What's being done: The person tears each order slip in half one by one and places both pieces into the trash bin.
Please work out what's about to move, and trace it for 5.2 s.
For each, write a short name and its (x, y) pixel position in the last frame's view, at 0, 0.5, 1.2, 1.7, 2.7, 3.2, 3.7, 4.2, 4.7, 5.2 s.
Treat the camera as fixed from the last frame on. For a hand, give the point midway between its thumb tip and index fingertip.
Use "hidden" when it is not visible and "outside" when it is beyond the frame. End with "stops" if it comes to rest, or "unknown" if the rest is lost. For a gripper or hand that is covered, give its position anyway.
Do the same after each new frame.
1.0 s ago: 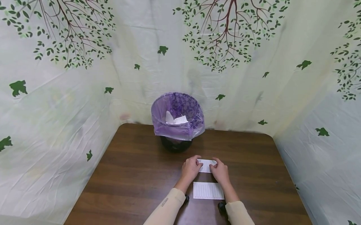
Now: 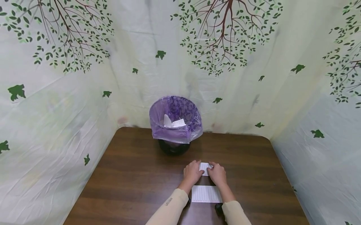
white lined order slip: (205, 169) (204, 170) (203, 171) (201, 170) (200, 168) (200, 167) (199, 165) (199, 164) (199, 164) (197, 160)
left hand: (197, 166) (197, 167) (197, 167) (195, 167) (195, 163) (195, 163) (194, 161) (192, 160) (192, 160) (189, 159)
right hand: (203, 165) (202, 167) (199, 167) (198, 167) (197, 164) (197, 164) (198, 162) (199, 159) (200, 158) (202, 158)

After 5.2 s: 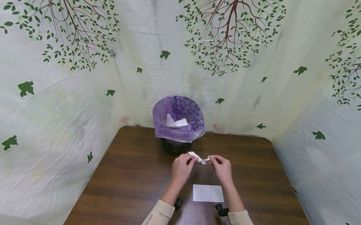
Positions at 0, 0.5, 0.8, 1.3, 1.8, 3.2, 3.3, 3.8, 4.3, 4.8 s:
white lined order slip: (199, 159) (192, 154) (187, 154) (182, 146) (175, 126) hidden hidden hidden hidden hidden
left hand: (192, 158) (186, 157) (183, 156) (178, 150) (172, 131) (168, 115) (169, 116) (178, 134) (184, 154) (193, 169)
right hand: (204, 157) (208, 157) (210, 157) (209, 148) (200, 129) (183, 116) (184, 117) (195, 135) (197, 157) (201, 172)

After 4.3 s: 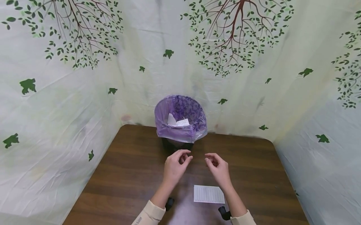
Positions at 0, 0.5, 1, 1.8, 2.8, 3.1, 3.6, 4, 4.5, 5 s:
white lined order slip: (209, 194) (209, 194) (209, 194) (208, 194) (207, 198) (206, 197) (203, 191) (202, 185) (199, 182) (198, 175)
left hand: (186, 155) (195, 170) (198, 180) (202, 186) (202, 191) (200, 189) (197, 181) (196, 176) (194, 173) (190, 168)
right hand: (200, 157) (203, 173) (205, 181) (206, 186) (205, 190) (203, 189) (199, 183) (198, 177) (200, 174) (203, 172)

